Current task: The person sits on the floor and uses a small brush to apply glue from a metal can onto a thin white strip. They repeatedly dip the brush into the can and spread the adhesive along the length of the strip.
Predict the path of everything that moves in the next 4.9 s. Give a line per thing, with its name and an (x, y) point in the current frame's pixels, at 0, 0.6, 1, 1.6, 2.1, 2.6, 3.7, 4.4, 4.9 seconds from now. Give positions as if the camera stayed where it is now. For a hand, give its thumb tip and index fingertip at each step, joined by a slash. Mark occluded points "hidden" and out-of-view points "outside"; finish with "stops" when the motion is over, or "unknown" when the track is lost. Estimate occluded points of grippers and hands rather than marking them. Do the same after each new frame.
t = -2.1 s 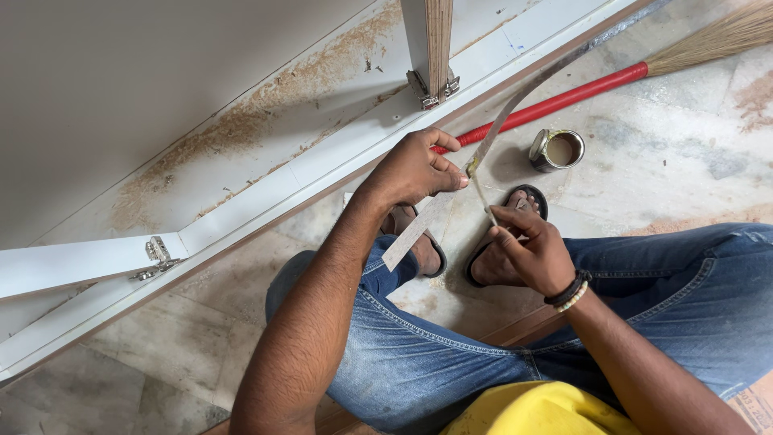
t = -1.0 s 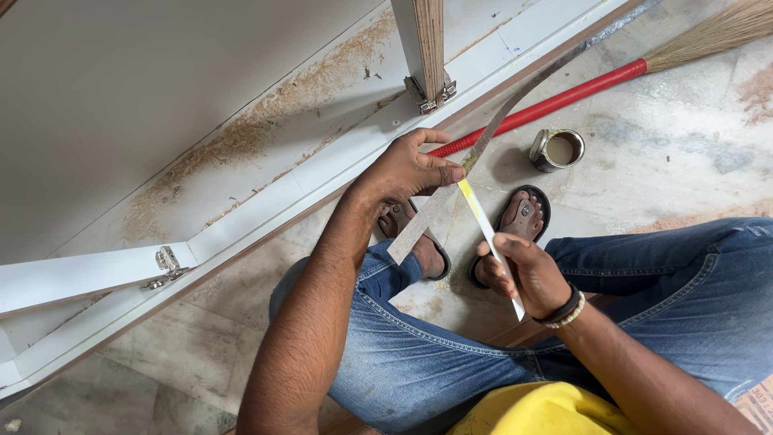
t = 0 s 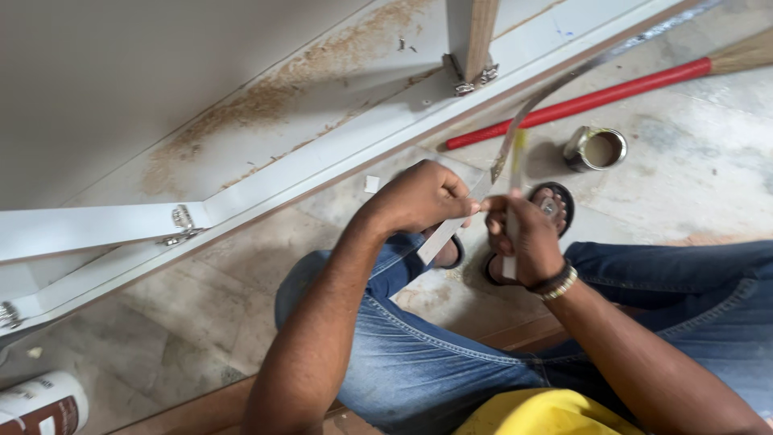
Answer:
long thin edge-banding strip: (517, 121) (531, 122) (531, 122) (536, 122) (533, 115) (540, 115) (534, 114) stops
small flat glue applicator stick: (515, 199) (498, 219) (521, 219) (538, 187) (506, 182) (490, 211) (482, 205) (487, 193) (505, 212)
left hand: (477, 210)/(460, 221) (477, 213)/(468, 215) (477, 209)/(465, 214) (477, 206)/(468, 208) (475, 206)/(467, 206) (480, 198)/(469, 204) (482, 191)/(466, 194) (484, 200)/(463, 198) (487, 192)/(474, 189)
right hand: (516, 195)/(490, 215) (500, 242)/(482, 238) (530, 242)/(510, 219) (543, 213)/(540, 191) (520, 198)/(508, 188) (487, 244)/(492, 219) (481, 236)/(485, 209) (501, 218)/(491, 204) (502, 241)/(502, 222)

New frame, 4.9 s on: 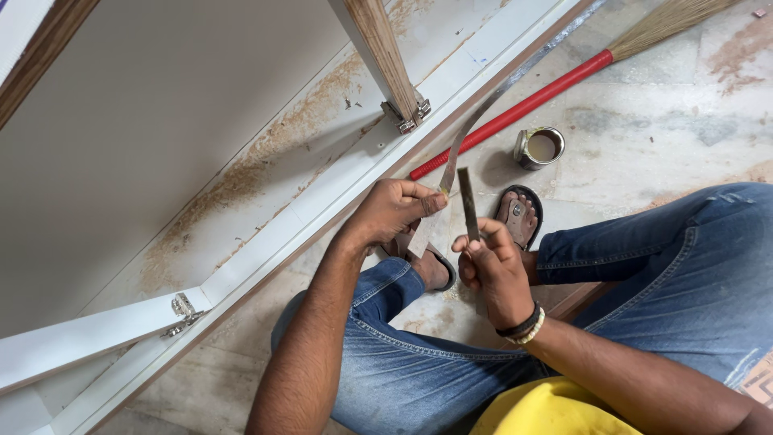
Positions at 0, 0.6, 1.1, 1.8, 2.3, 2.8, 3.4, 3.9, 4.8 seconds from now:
long thin edge-banding strip: (467, 123) (493, 110) (484, 144) (477, 151) (474, 142) (475, 132) stops
small flat glue applicator stick: (470, 217) (472, 220) (462, 252) (461, 267) (457, 269) (465, 238) (448, 278) (460, 240) (485, 250)
left hand: (445, 203)/(438, 202) (446, 187)/(452, 211) (457, 183)/(463, 204) (464, 192)/(466, 201) (443, 185)/(449, 191) (445, 184)/(448, 193) (446, 185)/(447, 196) (448, 183)/(447, 194) (441, 184)/(438, 186)
right hand: (472, 245)/(470, 228) (458, 250)/(469, 225) (445, 287)/(457, 253) (454, 299)/(462, 266) (464, 297)/(462, 273) (480, 257)/(465, 250) (455, 307)/(453, 283) (475, 260)/(463, 253) (494, 275)/(486, 259)

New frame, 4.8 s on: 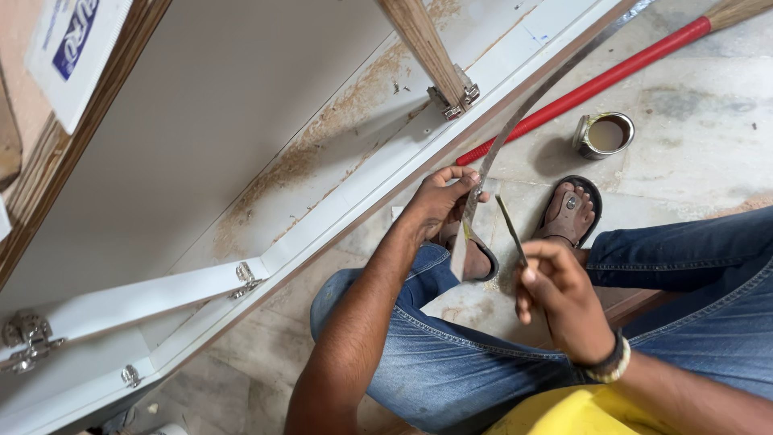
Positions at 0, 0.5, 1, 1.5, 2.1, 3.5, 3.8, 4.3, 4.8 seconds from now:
long thin edge-banding strip: (513, 121) (512, 129) (505, 124) (511, 117) (504, 117) (504, 118) (506, 117) (504, 111) (495, 110)
small flat glue applicator stick: (518, 248) (494, 253) (487, 274) (517, 239) (484, 266) (487, 251) (601, 150) (609, 145) (606, 162)
left hand: (478, 175)/(476, 176) (487, 173)/(487, 177) (486, 171)/(490, 178) (484, 168)/(484, 173) (481, 168)/(480, 170) (486, 170)/(485, 171) (475, 158)/(477, 158) (462, 155)/(467, 153) (461, 147)/(468, 146)
right hand: (526, 275)/(519, 258) (507, 276)/(497, 262) (493, 304)/(490, 281) (527, 262)/(515, 247) (504, 291)/(488, 276) (504, 265)/(487, 257) (606, 178)/(604, 168) (616, 166)/(622, 152) (622, 176)/(619, 169)

